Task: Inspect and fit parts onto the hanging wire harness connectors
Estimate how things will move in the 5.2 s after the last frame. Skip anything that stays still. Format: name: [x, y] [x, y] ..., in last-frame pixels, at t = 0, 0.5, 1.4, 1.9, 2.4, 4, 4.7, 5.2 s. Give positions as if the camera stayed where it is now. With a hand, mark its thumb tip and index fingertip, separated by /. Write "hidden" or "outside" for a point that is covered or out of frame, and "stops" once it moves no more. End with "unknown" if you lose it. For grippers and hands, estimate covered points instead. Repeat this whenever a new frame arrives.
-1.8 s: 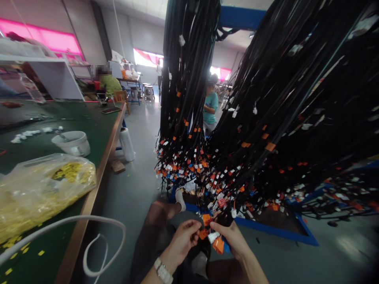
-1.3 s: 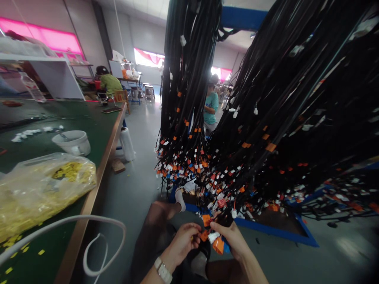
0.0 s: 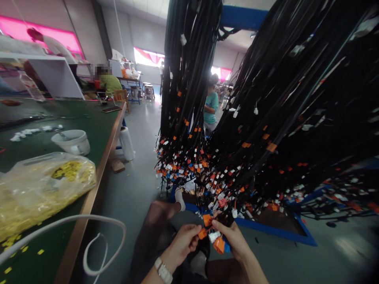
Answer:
left hand: [203, 225]/[198, 233] [202, 227]/[200, 229] [203, 226]/[202, 235] [202, 221]/[206, 224] [196, 217]/[199, 217] [202, 223]/[200, 220] [207, 231]/[207, 230] [207, 232]/[207, 231]

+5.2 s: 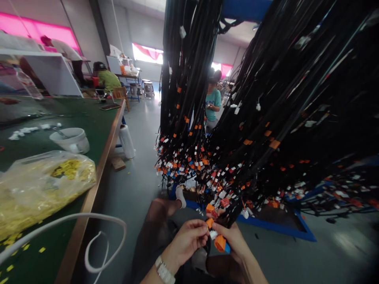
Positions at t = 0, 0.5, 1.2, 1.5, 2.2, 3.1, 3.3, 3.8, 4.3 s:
left hand: [208, 230]/[208, 229] [205, 223]/[204, 222] [206, 222]/[205, 223] [205, 222]/[206, 224] [205, 221]/[204, 223] [205, 223]/[205, 225] stops
right hand: [214, 224]/[216, 215] [215, 219]/[217, 216] [213, 217]/[215, 215] [213, 216]/[215, 215] [212, 216]/[215, 216] [212, 216]/[215, 216] [213, 217]/[216, 216] stops

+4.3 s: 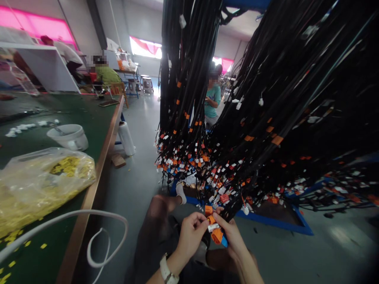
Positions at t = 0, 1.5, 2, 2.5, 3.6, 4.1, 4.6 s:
left hand: [208, 221]/[207, 224] [200, 224]/[200, 216] [193, 214]/[192, 208] [197, 209]/[199, 210] [205, 217]/[204, 214] [205, 216]/[203, 217] [206, 218]/[206, 216]

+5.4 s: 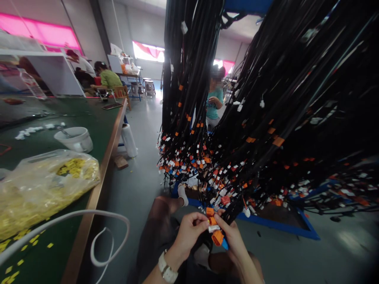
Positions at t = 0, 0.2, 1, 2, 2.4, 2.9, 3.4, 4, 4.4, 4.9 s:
black wire harness with orange, white and blue connectors: [215, 228] [215, 228] [214, 230] [217, 238] [218, 241] [217, 224] [222, 228] [233, 244] [228, 239] [221, 235]
left hand: [211, 223]/[209, 224] [208, 224]/[208, 225] [205, 226]/[208, 229] [213, 239]/[218, 231] [215, 242]/[218, 235] [207, 220]/[208, 217] [213, 229]/[214, 230] [212, 225]/[212, 221] [211, 224]/[214, 223] [209, 220]/[211, 220]
right hand: [216, 215]/[219, 212] [215, 216]/[219, 214] [214, 217]/[218, 215] [216, 228]/[216, 218] [216, 230]/[217, 222] [219, 211]/[219, 208] [224, 212]/[221, 211] [233, 223]/[229, 224] unknown

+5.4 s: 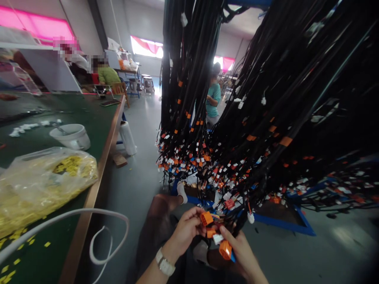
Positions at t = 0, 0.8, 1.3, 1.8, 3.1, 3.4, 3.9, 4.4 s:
black wire harness with orange, white and blue connectors: [217, 235] [224, 231] [228, 239] [219, 242] [219, 229] [220, 228] [224, 233] [222, 234]
left hand: [205, 220]/[205, 215] [203, 212]/[215, 228] [201, 209]/[213, 223] unknown
right hand: [221, 227]/[218, 220] [227, 217]/[224, 218] [230, 221]/[226, 222] [224, 227]/[217, 222] [229, 229]/[226, 222] [229, 227]/[226, 217] [232, 229]/[232, 228] [224, 229]/[222, 221]

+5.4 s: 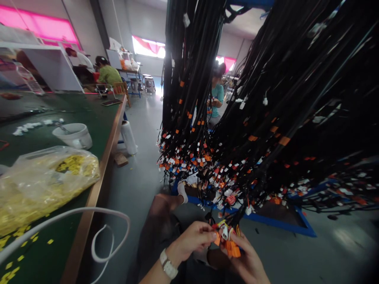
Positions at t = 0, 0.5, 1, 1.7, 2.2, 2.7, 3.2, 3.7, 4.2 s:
black wire harness with orange, white and blue connectors: [226, 237] [226, 236] [224, 233] [227, 230] [226, 231] [226, 232] [227, 232] stops
left hand: [218, 235]/[214, 239] [215, 224]/[212, 240] [211, 219]/[209, 232] [212, 224]/[210, 230] [217, 227]/[218, 234] [218, 228]/[218, 235] [220, 232]/[218, 239] [216, 233]/[216, 237] [215, 234]/[215, 237]

